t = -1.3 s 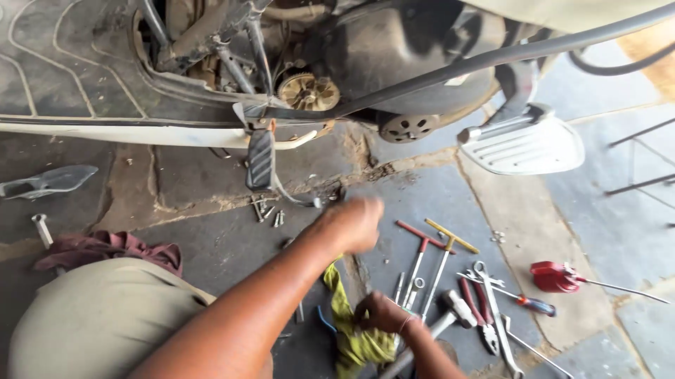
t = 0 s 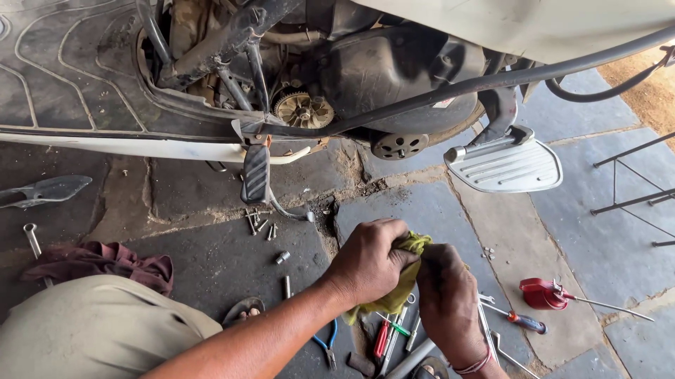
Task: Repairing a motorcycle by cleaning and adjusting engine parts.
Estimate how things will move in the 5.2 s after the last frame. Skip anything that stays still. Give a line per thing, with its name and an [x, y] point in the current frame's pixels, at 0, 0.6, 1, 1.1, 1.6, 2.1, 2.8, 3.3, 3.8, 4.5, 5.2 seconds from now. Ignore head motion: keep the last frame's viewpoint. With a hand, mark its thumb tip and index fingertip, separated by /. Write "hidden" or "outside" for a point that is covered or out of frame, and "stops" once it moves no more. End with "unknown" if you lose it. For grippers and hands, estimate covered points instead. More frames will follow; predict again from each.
yellow-green rag: [399, 276] [395, 253] [396, 246] [385, 264] [362, 279] [300, 209] [295, 195] [293, 197] [291, 196] [292, 195] [294, 191]
flat metal washer: hidden hidden hidden hidden [399, 236] [403, 166] hidden hidden hidden hidden hidden
small metal nut: hidden hidden hidden hidden hidden hidden hidden [353, 203] [347, 207] [377, 185] [399, 168]
left hand: [415, 252]/[402, 248] [400, 244]/[397, 241] [402, 243]/[398, 239] [396, 248]/[393, 238] [358, 257]/[354, 238] [288, 179]/[291, 155] [290, 178]/[284, 162] stops
right hand: [421, 267]/[421, 258] [407, 256]/[407, 253] [405, 254]/[402, 251] [407, 252]/[402, 247] [402, 242]/[398, 243] [406, 169]/[404, 172] [395, 167]/[399, 171] [356, 214]/[356, 199] [354, 216]/[348, 212] [393, 190]/[395, 186] [398, 168]/[403, 173]

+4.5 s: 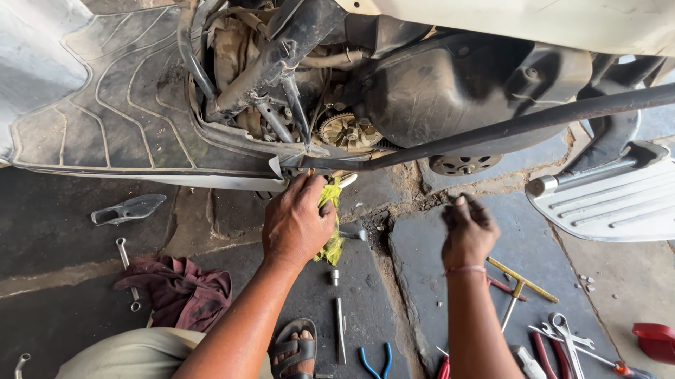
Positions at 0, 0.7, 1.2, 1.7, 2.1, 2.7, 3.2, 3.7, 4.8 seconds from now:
small metal nut: [435, 200] [466, 173] stops
right hand: [458, 200]/[460, 194] [466, 171]/[472, 177] [478, 169]/[471, 177] [447, 182]/[446, 188] [446, 184]/[473, 184] [431, 181]/[450, 182] [440, 187]/[443, 190] [447, 183]/[454, 182] [511, 195]/[460, 181]

